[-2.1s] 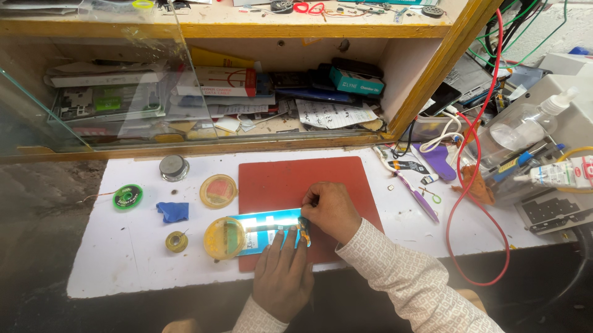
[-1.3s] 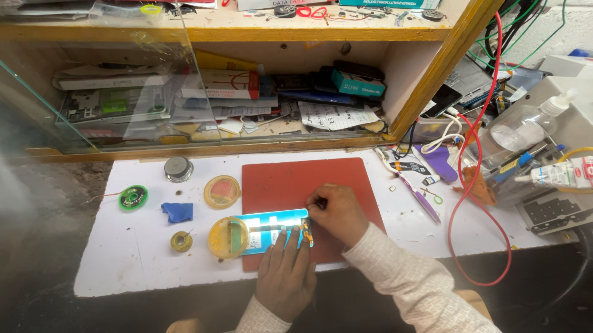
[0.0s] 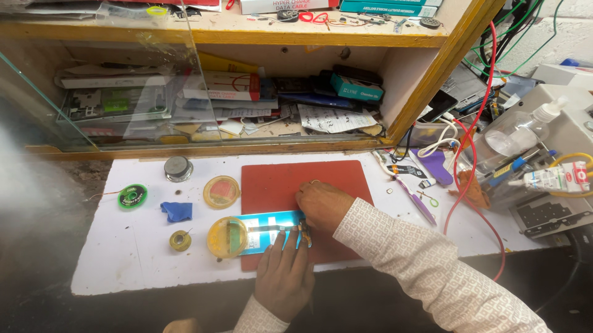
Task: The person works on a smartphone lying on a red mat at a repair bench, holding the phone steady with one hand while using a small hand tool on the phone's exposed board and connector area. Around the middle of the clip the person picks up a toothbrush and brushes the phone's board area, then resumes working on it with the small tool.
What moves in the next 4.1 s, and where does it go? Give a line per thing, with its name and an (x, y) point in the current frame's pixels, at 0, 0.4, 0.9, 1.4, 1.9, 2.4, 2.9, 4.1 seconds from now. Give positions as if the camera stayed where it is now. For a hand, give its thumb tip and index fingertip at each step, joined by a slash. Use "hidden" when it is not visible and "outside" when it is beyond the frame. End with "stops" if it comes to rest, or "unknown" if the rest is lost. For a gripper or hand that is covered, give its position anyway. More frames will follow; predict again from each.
small thin metal tool: hidden hidden hidden (321, 205) (305, 211) (314, 215) (311, 218) (309, 216)
right hand: (312, 215)/(308, 206) (310, 215)/(312, 208) (311, 211)/(314, 206) (327, 206)/(324, 199) (318, 216)/(308, 207) (317, 219)/(316, 212) (316, 220)/(315, 215) (312, 217)/(313, 215)

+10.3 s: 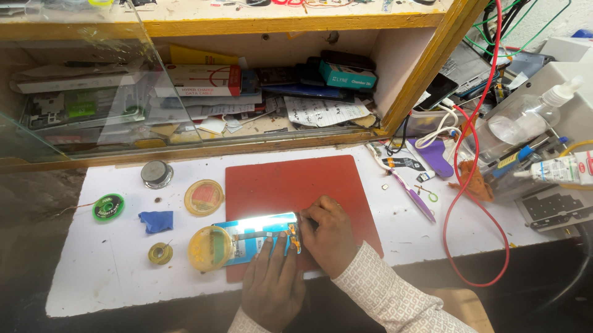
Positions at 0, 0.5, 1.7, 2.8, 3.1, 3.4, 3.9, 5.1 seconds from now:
small thin metal tool: (299, 215) (301, 214) (303, 200) (308, 203) stops
left hand: (298, 270)/(291, 244) (299, 271)/(291, 245) (286, 250)/(279, 232) (283, 210)/(277, 199) (283, 208)/(276, 204) (275, 210)/(275, 206) (278, 210)/(275, 208) (286, 219)/(280, 212)
right hand: (302, 218)/(303, 214) (307, 215)/(307, 212) (310, 204)/(310, 204) stops

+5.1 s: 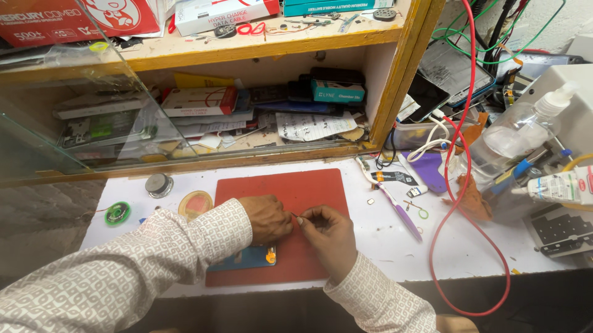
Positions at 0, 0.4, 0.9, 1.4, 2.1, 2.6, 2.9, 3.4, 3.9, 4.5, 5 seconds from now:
small thin metal tool: (296, 216) (296, 216) (296, 215) (297, 215) (291, 221) (289, 227) stops
blue smartphone panel: (248, 257) (248, 257) (246, 257) (247, 256) (264, 245) (238, 249) stops
left hand: (278, 231)/(273, 224) (275, 235)/(270, 226) (266, 236)/(270, 226) (268, 232)/(269, 225) (258, 234)/(258, 221) (277, 279)/(271, 245) stops
right hand: (302, 220)/(302, 220) (301, 220)/(302, 219) (302, 220)/(302, 219) (302, 219)/(303, 218) (299, 225)/(298, 217) (295, 230)/(291, 223) stops

